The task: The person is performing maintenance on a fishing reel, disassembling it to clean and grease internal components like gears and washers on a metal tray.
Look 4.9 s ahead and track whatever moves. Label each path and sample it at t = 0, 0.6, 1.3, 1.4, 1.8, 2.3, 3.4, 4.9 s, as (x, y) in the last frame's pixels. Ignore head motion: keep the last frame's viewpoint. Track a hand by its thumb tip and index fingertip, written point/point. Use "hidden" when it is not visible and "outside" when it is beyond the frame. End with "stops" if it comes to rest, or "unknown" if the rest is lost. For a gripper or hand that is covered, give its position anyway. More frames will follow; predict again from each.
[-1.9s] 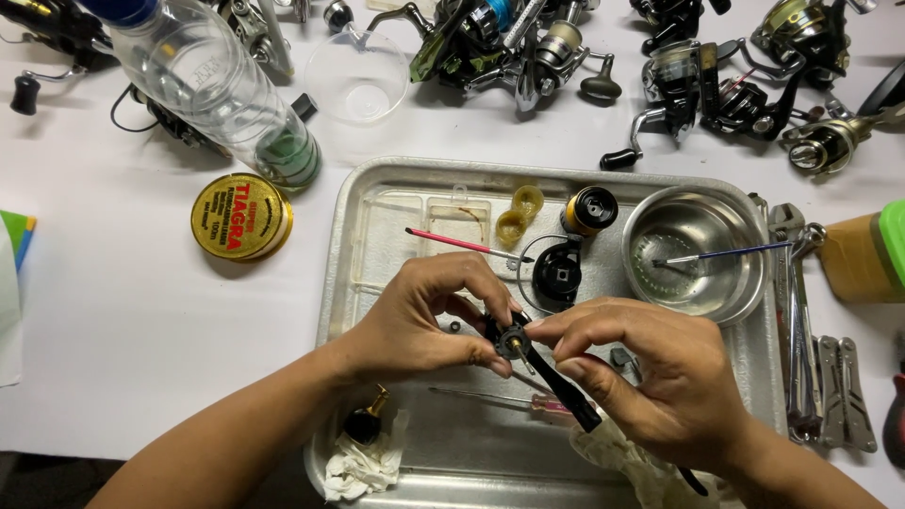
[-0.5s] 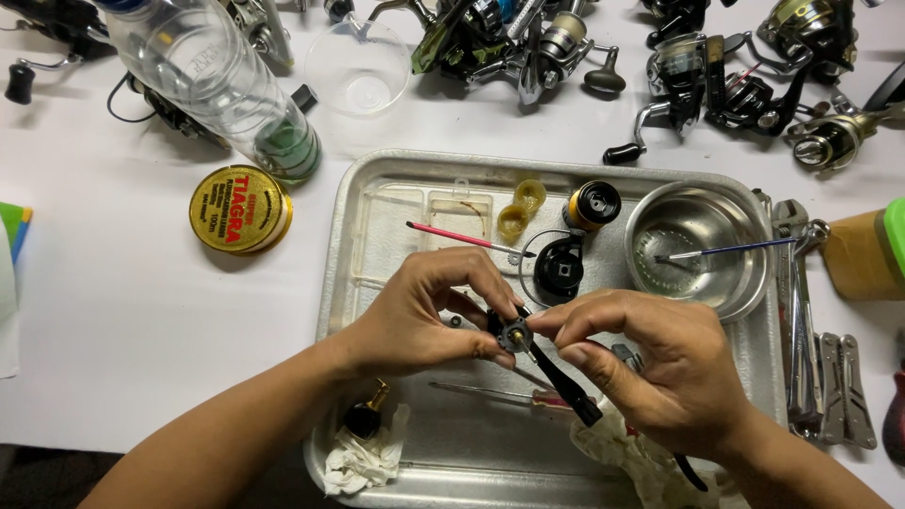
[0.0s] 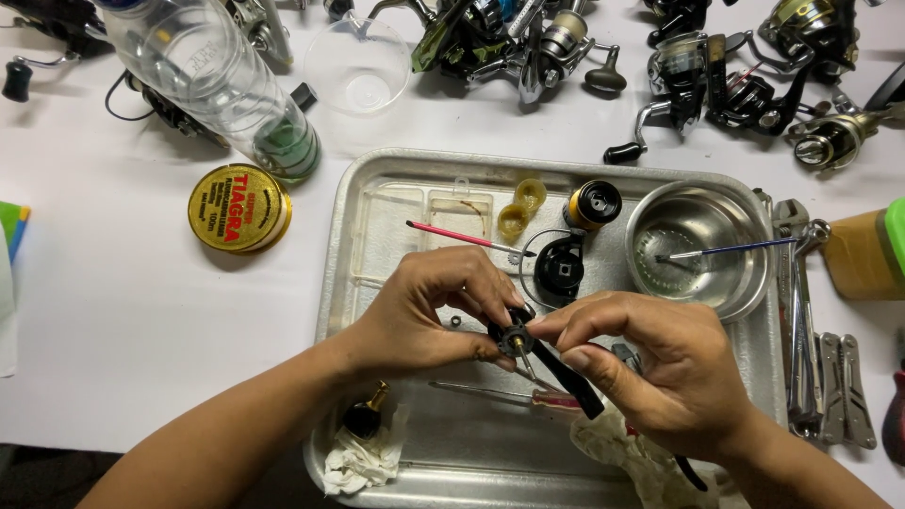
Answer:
round gray metal retainer ring: (516, 341) (517, 324) (523, 328) (522, 324) (522, 316) (523, 317) (522, 322) (534, 337)
left hand: (510, 353)/(503, 323) (517, 356)/(522, 303) (522, 356)/(528, 308) (522, 353)/(528, 305) (518, 347)/(527, 297) (519, 348)/(530, 299) (520, 354)/(534, 306) (520, 370)/(515, 318)
right hand: (567, 354)/(562, 350) (581, 322)/(570, 324) (560, 324)/(556, 327) (563, 323)/(557, 329) (574, 322)/(576, 318) (537, 347)/(548, 334) (534, 343)/(542, 332) (531, 356)/(533, 318)

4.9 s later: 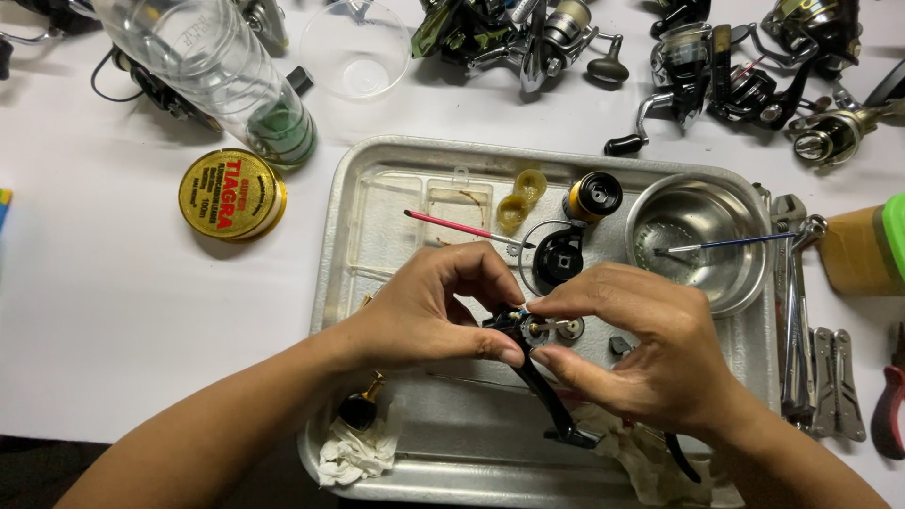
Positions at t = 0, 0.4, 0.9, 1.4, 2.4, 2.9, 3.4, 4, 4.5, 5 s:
right hand: (531, 348)/(533, 309) (529, 353)/(529, 314) (528, 352)/(528, 314) (524, 361)/(529, 322) (525, 363)/(535, 311) (532, 356)/(526, 310) (534, 352)/(532, 327) (539, 354)/(529, 332) (525, 360)/(528, 324) (527, 354)/(529, 320)

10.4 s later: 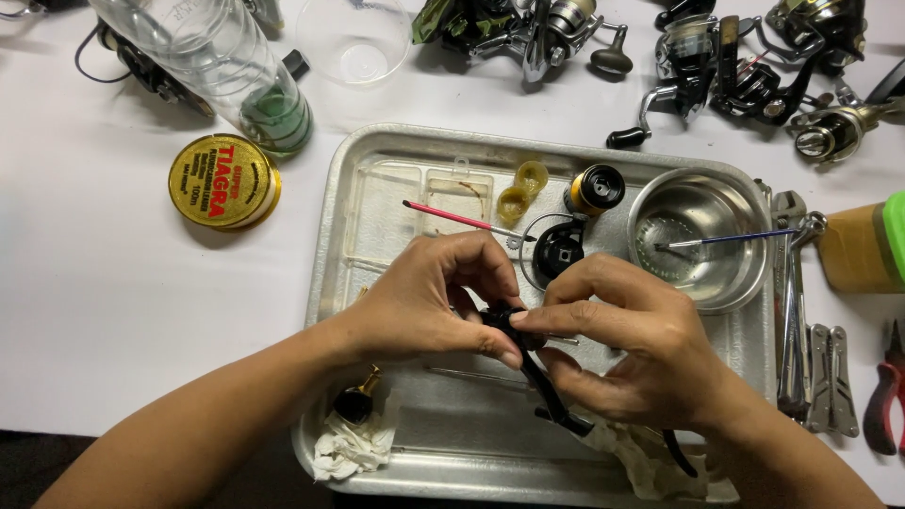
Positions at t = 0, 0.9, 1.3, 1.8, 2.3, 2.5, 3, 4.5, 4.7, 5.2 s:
round gray metal retainer ring: (530, 336) (536, 333) (531, 333) (529, 339) (533, 335) (534, 335) (566, 319) (564, 319) (538, 322) (534, 326)
right hand: (537, 342)/(518, 320) (529, 343)/(532, 316) (526, 347)/(528, 320) (526, 347)/(525, 326) (528, 346)/(534, 325) (529, 345)/(532, 323) (555, 331)/(559, 299) (574, 318)/(564, 297) (560, 322)/(550, 300) (540, 336)/(529, 314)

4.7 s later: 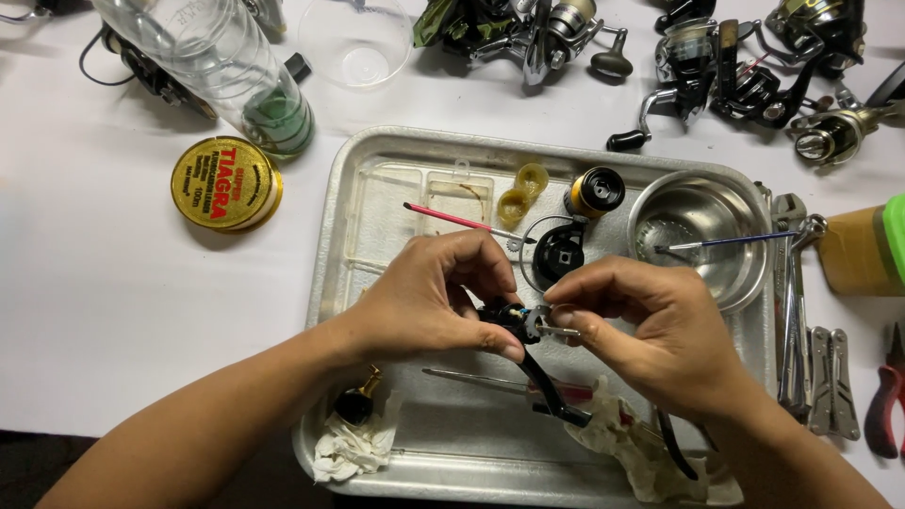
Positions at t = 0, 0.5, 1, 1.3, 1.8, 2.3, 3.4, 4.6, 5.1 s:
round gray metal retainer ring: (537, 324) (533, 328) (533, 330) (533, 338) (538, 338) (533, 341) (532, 343) (531, 335) (530, 332)
right hand: (559, 323)/(549, 302) (539, 338)/(528, 316) (535, 347)/(531, 316) (528, 355)/(534, 327) (530, 358)/(539, 321) (528, 357)/(523, 324) (524, 378)/(547, 327) (524, 357)/(537, 323) (524, 357)/(536, 320)

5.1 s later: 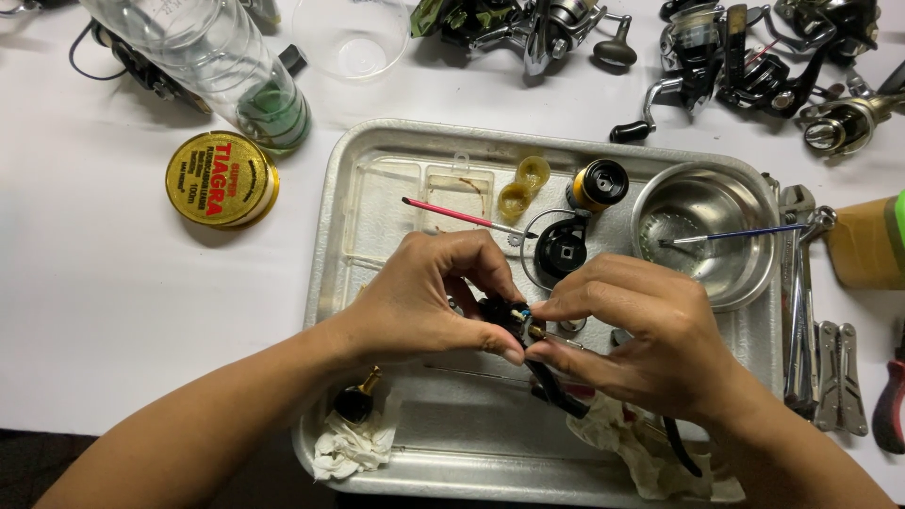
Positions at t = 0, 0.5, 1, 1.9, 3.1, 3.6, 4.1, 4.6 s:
black fishing reel body: (508, 324) (506, 322) (507, 322) (506, 268) (465, 231) (491, 264) (507, 306) (504, 311)
round gray metal retainer ring: (532, 329) (532, 328) (534, 329) (497, 239) (448, 184) (485, 238) (513, 286) (514, 292)
left hand: (521, 361)/(513, 302) (521, 361)/(513, 302) (523, 362)/(512, 301) (497, 266)/(500, 222) (448, 205)/(445, 175) (493, 267)/(495, 224) (516, 314)/(523, 266) (518, 320)/(525, 276)
right hand: (526, 355)/(538, 317) (524, 352)/(539, 315) (524, 351)/(540, 314) (676, 272)/(652, 269) (536, 332)/(533, 336) (562, 397)/(579, 391) (574, 319)/(575, 321) (537, 305)/(535, 298)

